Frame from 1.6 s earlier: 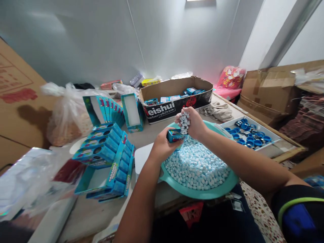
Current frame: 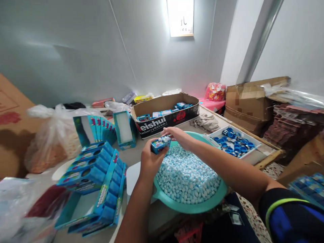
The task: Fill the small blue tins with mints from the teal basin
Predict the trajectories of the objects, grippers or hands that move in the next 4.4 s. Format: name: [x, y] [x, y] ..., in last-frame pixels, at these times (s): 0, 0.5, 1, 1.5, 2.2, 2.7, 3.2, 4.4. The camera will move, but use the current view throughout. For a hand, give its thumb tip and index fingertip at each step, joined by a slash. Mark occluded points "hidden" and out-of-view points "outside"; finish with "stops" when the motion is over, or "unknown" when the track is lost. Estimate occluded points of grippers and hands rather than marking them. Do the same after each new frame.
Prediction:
small blue mint tin: [160, 144] [161, 149] [162, 149] [162, 148] [160, 147] [159, 144] [159, 144] [138, 169]
left hand: [168, 146]/[160, 140] [170, 151]/[163, 143] [171, 152]/[165, 143] [170, 151]/[163, 142] [168, 148]/[160, 142] [168, 145]/[159, 139] [169, 145]/[160, 139] [138, 169]/[136, 160]
right hand: [162, 128]/[161, 135] [155, 146]/[159, 145] [161, 143]/[161, 146] [165, 137]/[162, 141] [163, 139]/[164, 141] [165, 136]/[166, 139] [161, 136]/[161, 138] [163, 181]/[162, 171]

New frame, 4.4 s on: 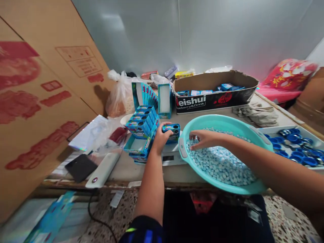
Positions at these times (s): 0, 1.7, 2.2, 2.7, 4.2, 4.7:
small blue mint tin: [172, 132] [172, 132] [197, 122] [205, 125] stops
handful of blue and white mints: hidden hidden hidden [215, 110] [211, 116] [211, 118]
left hand: [172, 132]/[171, 125] [178, 134]/[166, 121] [204, 124]/[196, 116] [209, 131]/[206, 124] stops
right hand: [190, 149]/[190, 142] [194, 157]/[193, 152] unknown

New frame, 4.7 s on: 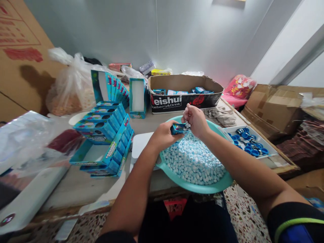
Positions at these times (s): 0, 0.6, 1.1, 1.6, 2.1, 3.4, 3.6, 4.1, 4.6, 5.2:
small blue mint tin: [178, 128] [176, 126] [176, 126] [177, 127] [172, 122] [165, 113] [150, 120] [147, 137] stops
left hand: [184, 135]/[181, 126] [183, 133]/[178, 124] [183, 132]/[178, 123] [182, 132]/[178, 123] [180, 125]/[172, 119] [173, 117]/[162, 109] [155, 120]/[145, 110] [146, 138]/[149, 128] [140, 124]/[143, 121] [138, 123]/[140, 119]
right hand: [185, 103]/[187, 114] [186, 103]/[186, 114] [184, 107]/[174, 114] [183, 109]/[172, 108] [176, 112]/[175, 113] [177, 115]/[176, 117] [173, 134]/[177, 135] [175, 146]/[174, 139] [179, 142]/[176, 142] [175, 135]/[175, 136]

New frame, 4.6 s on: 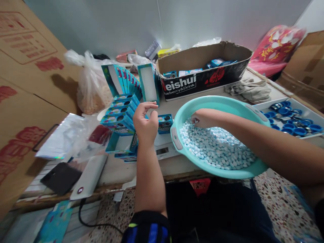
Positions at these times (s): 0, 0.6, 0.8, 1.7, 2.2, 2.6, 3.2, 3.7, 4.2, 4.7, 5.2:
small blue mint tin: [164, 124] [164, 124] [164, 124] [170, 112] [177, 109] [179, 108] [161, 120] [162, 123] stops
left hand: [154, 112]/[157, 108] [153, 111]/[154, 107] [154, 111]/[154, 107] [169, 116]/[170, 104] [172, 116]/[182, 109] [173, 116]/[182, 109] [157, 121]/[158, 111] [156, 124]/[160, 114] [146, 115]/[148, 105] [144, 113]/[146, 108] [143, 113]/[146, 108]
right hand: [197, 125]/[194, 126] [192, 119]/[192, 120] [193, 117]/[192, 119] [193, 119]/[192, 119] [193, 119]/[191, 120] [194, 120]/[191, 121] [192, 127]/[189, 125] [193, 128]/[190, 125] [195, 134]/[193, 129] [196, 136]/[192, 130] [195, 135]/[193, 131]

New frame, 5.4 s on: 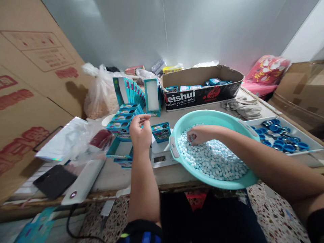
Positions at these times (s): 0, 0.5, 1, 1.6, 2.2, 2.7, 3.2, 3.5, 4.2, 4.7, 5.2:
left hand: [147, 121]/[150, 117] [147, 121]/[150, 117] [148, 122]/[151, 118] [146, 121]/[147, 117] [149, 122]/[151, 116] [149, 121]/[151, 116] [150, 120]/[149, 116] [150, 120]/[149, 115] [153, 120]/[153, 116] [154, 120]/[156, 117] [156, 119]/[159, 117]
right hand: [193, 146]/[190, 144] [194, 147]/[192, 145] [196, 146]/[194, 146] [194, 146]/[191, 146] [194, 149]/[189, 151] [194, 148]/[195, 151] [185, 130]/[183, 133] [166, 124]/[162, 126] [186, 152]/[183, 146] [187, 155]/[186, 152] [187, 154]/[186, 150]

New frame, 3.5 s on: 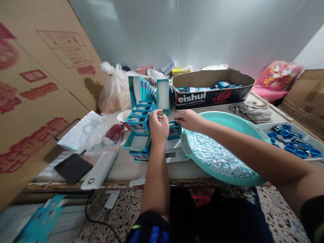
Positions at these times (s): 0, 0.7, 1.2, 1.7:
left hand: [164, 116]/[163, 112] [167, 117]/[167, 113] [168, 116]/[170, 114] [170, 116]/[173, 114]
right hand: [178, 121]/[174, 123] [197, 149]/[194, 143] [198, 151]/[196, 149] [198, 150]/[196, 148]

